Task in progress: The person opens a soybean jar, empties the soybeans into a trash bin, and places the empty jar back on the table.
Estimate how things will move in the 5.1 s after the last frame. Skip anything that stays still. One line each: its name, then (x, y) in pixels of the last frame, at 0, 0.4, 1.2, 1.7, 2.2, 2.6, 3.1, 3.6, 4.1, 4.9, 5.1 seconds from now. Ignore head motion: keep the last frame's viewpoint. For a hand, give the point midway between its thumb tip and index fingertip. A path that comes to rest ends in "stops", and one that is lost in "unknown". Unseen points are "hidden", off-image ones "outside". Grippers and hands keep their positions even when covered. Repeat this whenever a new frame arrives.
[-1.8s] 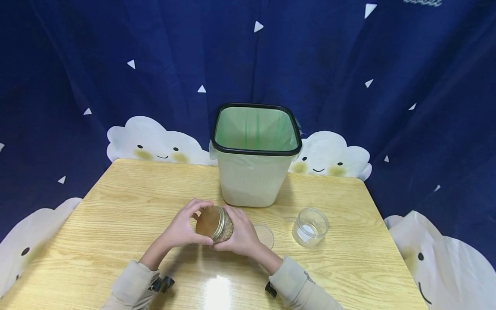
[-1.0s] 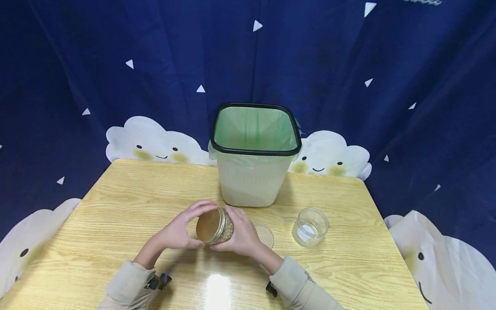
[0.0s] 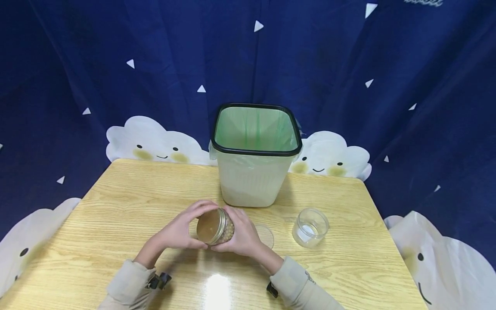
clear plastic jar: (226, 229) (226, 228) (227, 228) (228, 230) (228, 228) (229, 229) (227, 225) (239, 223) (250, 220) (268, 214) (272, 212)
round metal jar lid: (211, 226) (211, 224) (211, 225) (212, 229) (213, 224) (214, 228) (206, 221) (186, 220) (182, 224) (184, 232) (184, 233)
left hand: (216, 226) (216, 223) (217, 223) (215, 229) (218, 223) (217, 227) (211, 221) (191, 221) (186, 222) stops
right hand: (217, 227) (218, 227) (219, 228) (220, 229) (221, 227) (221, 227) (224, 226) (238, 223) (250, 222) (269, 213) (273, 211)

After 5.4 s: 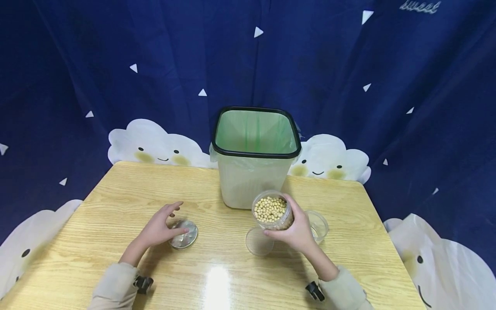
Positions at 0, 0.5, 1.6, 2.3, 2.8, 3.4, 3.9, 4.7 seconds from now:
clear plastic jar: (273, 212) (274, 210) (277, 206) (295, 192) (309, 171) (316, 140) (312, 122) (301, 107)
left hand: (188, 215) (187, 182) (217, 135) (223, 137) stops
right hand: (274, 212) (275, 209) (277, 206) (294, 190) (308, 170) (315, 137) (311, 118) (302, 107)

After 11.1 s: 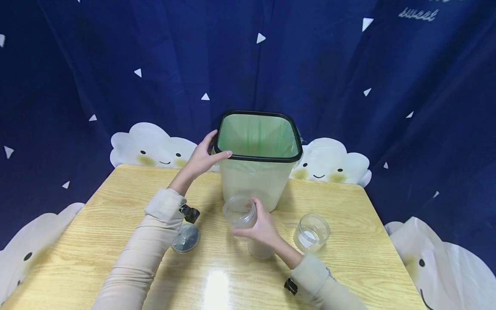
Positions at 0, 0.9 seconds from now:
clear plastic jar: (241, 214) (225, 231)
right hand: (245, 213) (228, 228)

